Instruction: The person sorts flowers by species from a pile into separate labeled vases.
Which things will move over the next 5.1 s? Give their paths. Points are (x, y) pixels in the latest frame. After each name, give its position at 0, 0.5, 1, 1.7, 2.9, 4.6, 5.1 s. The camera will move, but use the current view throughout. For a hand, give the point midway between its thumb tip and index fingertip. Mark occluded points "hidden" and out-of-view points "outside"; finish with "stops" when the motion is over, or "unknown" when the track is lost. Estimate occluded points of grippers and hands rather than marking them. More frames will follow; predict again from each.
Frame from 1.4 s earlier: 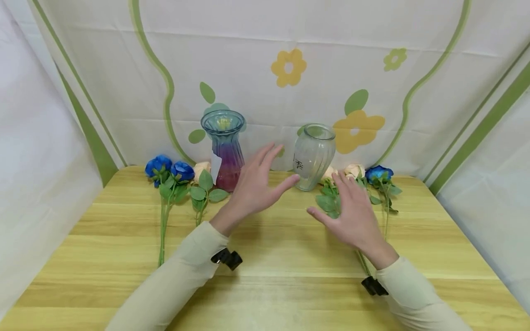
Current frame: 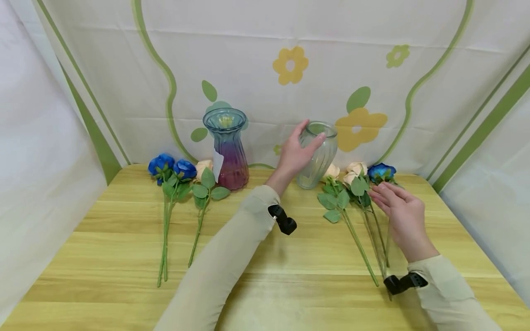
peach rose with dark leaves: (364, 202) (364, 202) (364, 202) (372, 188) (380, 165) (391, 155) (412, 164)
small peach rose: (357, 209) (357, 209) (357, 209) (357, 209) (371, 183) (357, 207) (357, 207)
right hand: (383, 184) (379, 198) (377, 207) (375, 197) (388, 183) (388, 179) (399, 170)

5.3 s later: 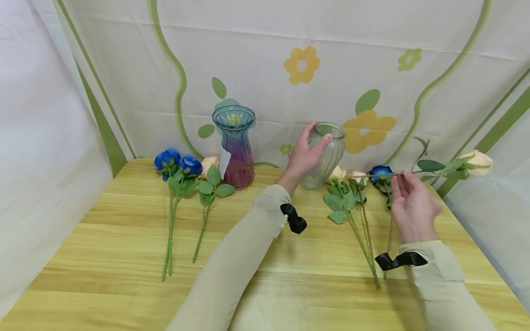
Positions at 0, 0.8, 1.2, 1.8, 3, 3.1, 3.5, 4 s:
peach rose with dark leaves: (431, 171) (443, 155) (436, 140) (391, 118) (374, 113) stops
right hand: (410, 170) (410, 147) (398, 135) (362, 125) (349, 127) (349, 128) (354, 136) (377, 166)

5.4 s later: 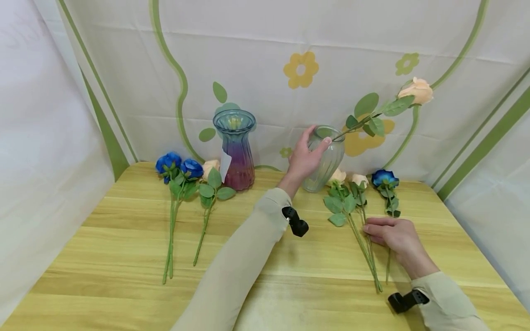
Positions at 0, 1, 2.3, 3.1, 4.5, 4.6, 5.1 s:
small peach rose: (364, 211) (377, 195) (441, 151) (448, 131) (386, 109) (385, 109) (379, 108)
right hand: (367, 225) (376, 206) (413, 152) (410, 131) (354, 123) stops

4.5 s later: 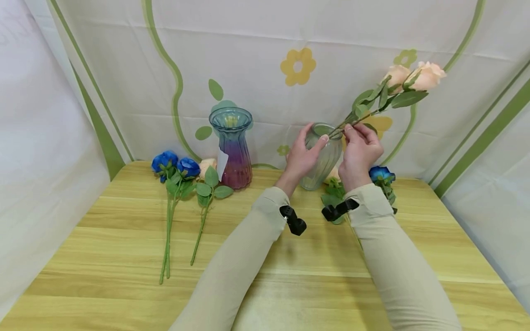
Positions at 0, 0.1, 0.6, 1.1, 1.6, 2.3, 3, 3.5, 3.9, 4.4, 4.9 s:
small peach rose: (383, 107) (383, 108) (376, 108) (370, 108) stops
large peach rose with light green stem: (335, 195) (335, 195) (335, 195) (335, 195) (335, 195) (335, 195) (335, 195) (349, 218) (354, 210) (377, 190) (412, 168)
right hand: (351, 121) (351, 122) (351, 122) (344, 124) (351, 129) (378, 166) (359, 218) (354, 227) (356, 222) (372, 200) (395, 170)

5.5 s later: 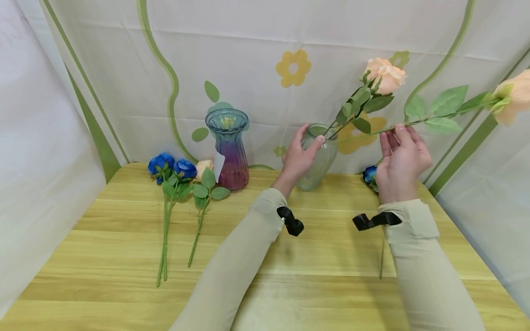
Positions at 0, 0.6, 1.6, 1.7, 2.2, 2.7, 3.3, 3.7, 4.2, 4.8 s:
large peach rose with light green stem: (431, 118) (417, 104) (380, 103) (378, 106) (378, 112) (365, 116) stops
right hand: (404, 123) (388, 110) (344, 122) (342, 124) (349, 121) (339, 126) (342, 128) (345, 133) (345, 154) (337, 158)

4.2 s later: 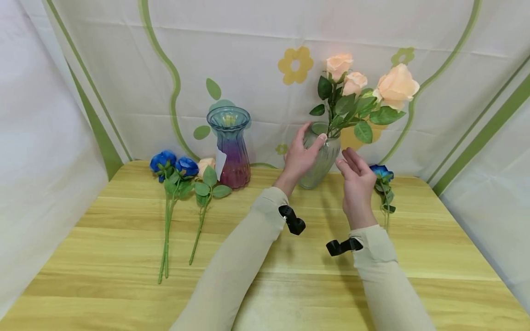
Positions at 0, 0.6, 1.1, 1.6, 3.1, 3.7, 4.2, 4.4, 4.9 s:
peach rose with short green stem: (205, 200) (205, 200) (205, 200) (205, 200) (206, 202) (201, 190) (199, 175) (197, 168) (188, 144)
left hand: (318, 126) (318, 125) (302, 131) (255, 161) (204, 212) (199, 194) (199, 178) (200, 172) (204, 148)

